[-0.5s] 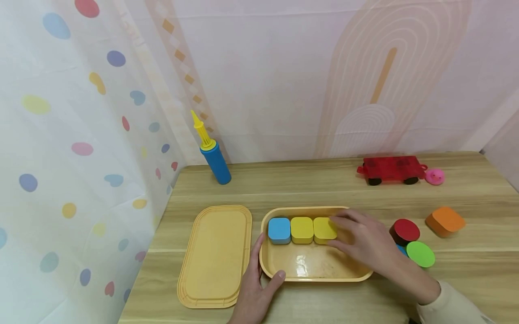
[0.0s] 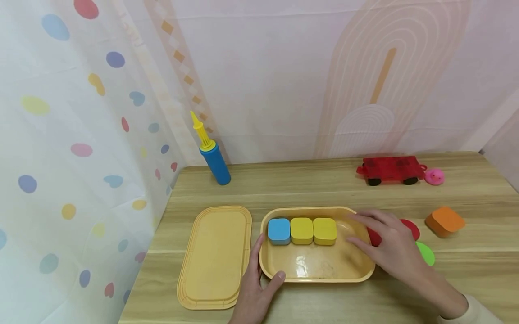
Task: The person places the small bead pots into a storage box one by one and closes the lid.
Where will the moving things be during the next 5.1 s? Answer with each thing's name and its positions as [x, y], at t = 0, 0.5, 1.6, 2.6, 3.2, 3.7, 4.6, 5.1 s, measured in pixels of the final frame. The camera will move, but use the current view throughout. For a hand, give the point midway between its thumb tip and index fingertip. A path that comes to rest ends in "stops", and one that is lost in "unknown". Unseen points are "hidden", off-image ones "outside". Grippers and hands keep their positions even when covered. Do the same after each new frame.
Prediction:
orange square bead pot: [445, 222] [445, 222] [445, 222] [444, 221] [438, 216] [415, 217] [366, 224] [353, 228]
right hand: [335, 226] [365, 223] [436, 207] [435, 219] [428, 217] [403, 219] [354, 226] [340, 227]

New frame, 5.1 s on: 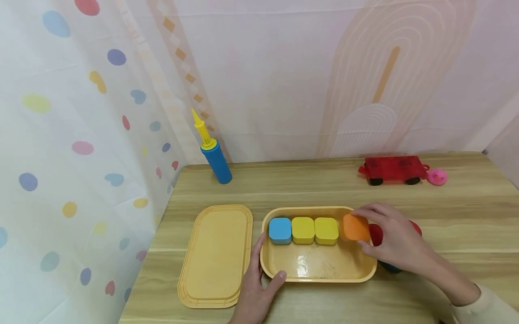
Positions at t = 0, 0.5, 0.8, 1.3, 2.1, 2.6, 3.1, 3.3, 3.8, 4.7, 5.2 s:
blue round bead pot: [390, 267] [390, 267] [390, 267] [390, 267] [390, 267] [390, 267] [390, 267] [390, 267] [390, 267] [390, 267] [395, 258]
right hand: [341, 227] [336, 228] [334, 230] [334, 231] [340, 229] [370, 225] [395, 231] [401, 241] [403, 249] [393, 255] [382, 258]

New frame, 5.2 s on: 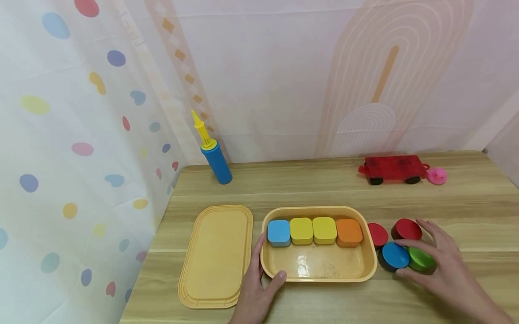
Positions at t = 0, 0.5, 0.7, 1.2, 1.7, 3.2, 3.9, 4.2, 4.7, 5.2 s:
blue round bead pot: [394, 257] [401, 253] [406, 247] [380, 245] [344, 248] [286, 262] [280, 262] stops
right hand: [382, 257] [389, 253] [393, 247] [367, 244] [331, 247] [274, 263] [273, 260] [276, 259] [292, 256] [323, 250]

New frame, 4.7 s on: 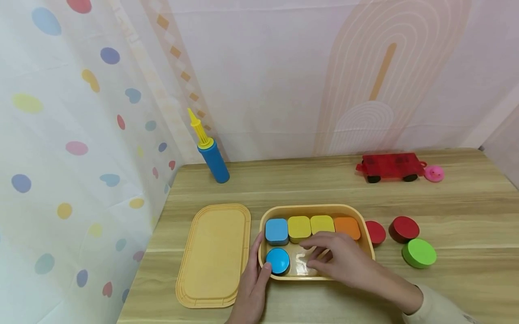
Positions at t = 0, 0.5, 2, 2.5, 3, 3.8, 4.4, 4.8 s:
green round bead pot: [419, 253] [419, 253] [419, 253] [419, 253] [420, 255] [402, 243] [377, 238] [356, 242]
right hand: [290, 255] [321, 249] [410, 248] [407, 252] [410, 253] [392, 245] [365, 239] [343, 242]

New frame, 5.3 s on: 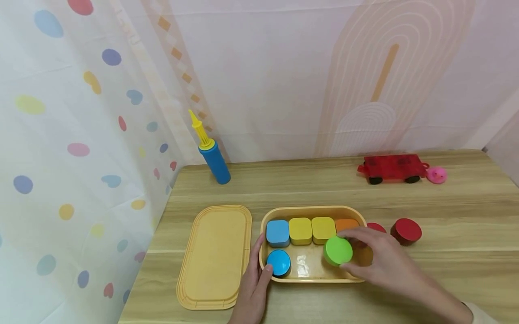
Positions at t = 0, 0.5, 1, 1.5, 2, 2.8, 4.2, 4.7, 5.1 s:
green round bead pot: [338, 251] [320, 256] [305, 260] [303, 263] stops
right hand: [325, 250] [307, 254] [292, 259] [290, 261] [297, 255] [337, 246] [395, 229] stops

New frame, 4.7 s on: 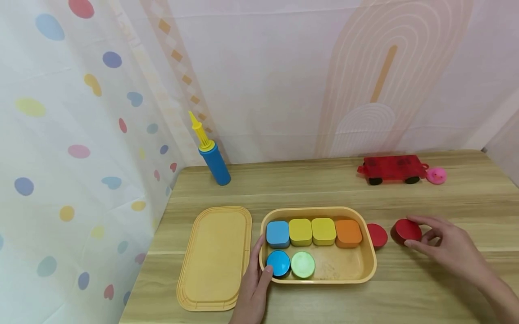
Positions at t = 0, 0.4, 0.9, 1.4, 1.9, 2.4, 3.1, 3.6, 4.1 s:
red round bead pot: [406, 232] [407, 233] [422, 229] [415, 236] [382, 248] [354, 256] [338, 261] [330, 263] [329, 263]
right hand: [393, 232] [394, 233] [409, 229] [402, 236] [371, 250] [339, 255] [320, 260] [313, 262] [318, 256]

